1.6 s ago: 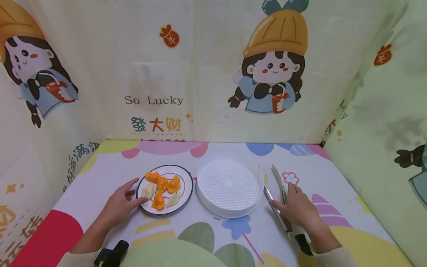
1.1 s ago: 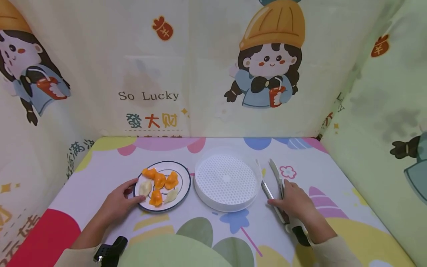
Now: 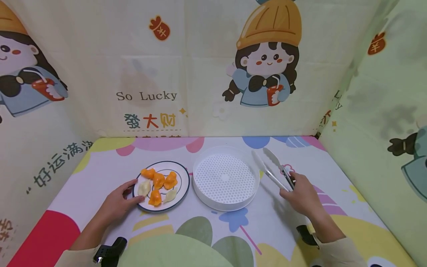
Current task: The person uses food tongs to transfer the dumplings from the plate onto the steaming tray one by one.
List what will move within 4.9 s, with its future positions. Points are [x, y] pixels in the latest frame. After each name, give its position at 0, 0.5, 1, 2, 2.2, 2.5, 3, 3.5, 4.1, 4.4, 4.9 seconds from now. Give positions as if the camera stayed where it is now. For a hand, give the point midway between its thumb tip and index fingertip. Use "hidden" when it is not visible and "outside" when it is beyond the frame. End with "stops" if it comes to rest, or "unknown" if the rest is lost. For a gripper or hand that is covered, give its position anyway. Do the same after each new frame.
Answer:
metal food tongs: [278, 175] [264, 168] [234, 176] [196, 187] [195, 188] [196, 185] [218, 166] [249, 156] [252, 158] [251, 159] [246, 159]
white dumpling: [171, 196] [171, 196] [171, 196] [171, 196] [171, 196] [170, 195] [187, 167] [222, 151] [228, 154] stops
right hand: [287, 183] [270, 178] [240, 181] [205, 189] [203, 190] [205, 189] [226, 171] [255, 161] [259, 163] [259, 163] [253, 164]

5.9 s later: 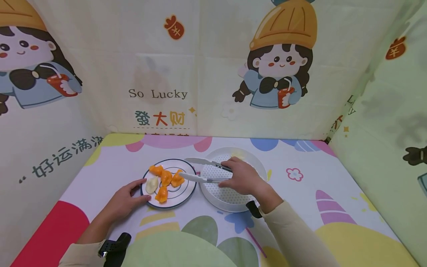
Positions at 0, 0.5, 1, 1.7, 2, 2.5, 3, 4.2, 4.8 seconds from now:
metal food tongs: [211, 171] [202, 173] [200, 176] [216, 168] [234, 163] [245, 162] [246, 163] [236, 164] [202, 186]
orange dumpling: [177, 179] [177, 179] [177, 177] [189, 166] [208, 158] [223, 157] [226, 158] stops
right hand: [219, 177] [208, 178] [206, 180] [225, 172] [242, 167] [255, 167] [255, 167] [244, 169] [211, 190]

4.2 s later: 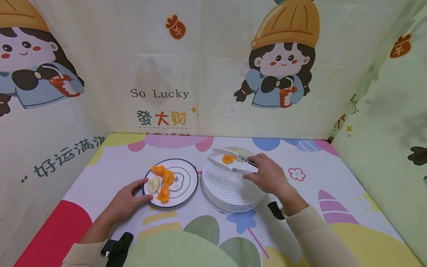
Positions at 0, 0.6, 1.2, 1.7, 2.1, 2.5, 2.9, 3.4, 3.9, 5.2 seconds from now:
metal food tongs: [238, 164] [203, 185] [192, 189] [190, 189] [191, 187] [199, 183] [200, 187] [197, 189] [207, 177] [241, 162]
orange dumpling: [163, 194] [163, 194] [163, 194] [163, 191] [162, 190] [172, 193] [172, 193] [174, 191] [181, 175] [221, 156]
right hand: [246, 169] [213, 189] [199, 193] [197, 193] [200, 191] [207, 188] [208, 191] [205, 193] [217, 182] [249, 169]

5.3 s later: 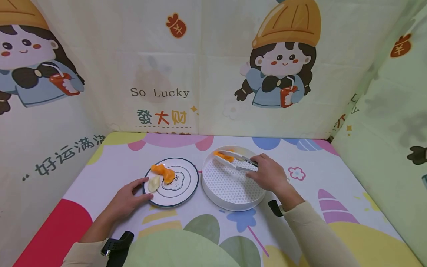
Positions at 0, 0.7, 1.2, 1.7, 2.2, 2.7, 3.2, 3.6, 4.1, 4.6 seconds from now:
metal food tongs: [242, 161] [238, 163] [239, 163] [222, 166] [198, 177] [193, 179] [197, 176] [207, 169] [228, 167] [237, 170]
orange dumpling: [169, 176] [169, 176] [169, 176] [169, 176] [169, 176] [169, 176] [171, 173] [181, 163] [202, 159] [212, 163]
right hand: [249, 168] [247, 170] [246, 170] [229, 172] [206, 182] [198, 184] [203, 181] [216, 175] [238, 174] [248, 176]

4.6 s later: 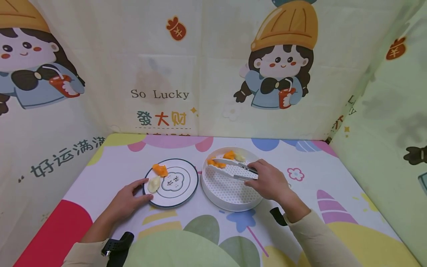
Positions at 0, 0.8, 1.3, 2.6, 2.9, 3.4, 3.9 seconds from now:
metal food tongs: [237, 171] [236, 173] [237, 173] [193, 179] [186, 180] stops
right hand: [247, 176] [245, 179] [247, 179] [202, 182] [194, 182] stops

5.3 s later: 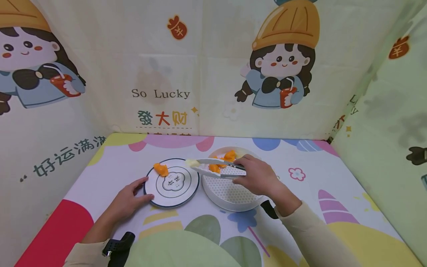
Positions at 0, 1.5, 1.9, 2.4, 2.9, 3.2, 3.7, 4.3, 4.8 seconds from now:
metal food tongs: [225, 169] [243, 180] [243, 181] [240, 180] [238, 175] [229, 170] [202, 171] [186, 173] [184, 170]
white dumpling: [192, 163] [211, 176] [210, 176] [210, 176] [210, 176] [210, 176] [210, 176] hidden hidden
right hand: [233, 174] [251, 185] [252, 186] [249, 185] [248, 180] [238, 175] [208, 175] [191, 177] [190, 174]

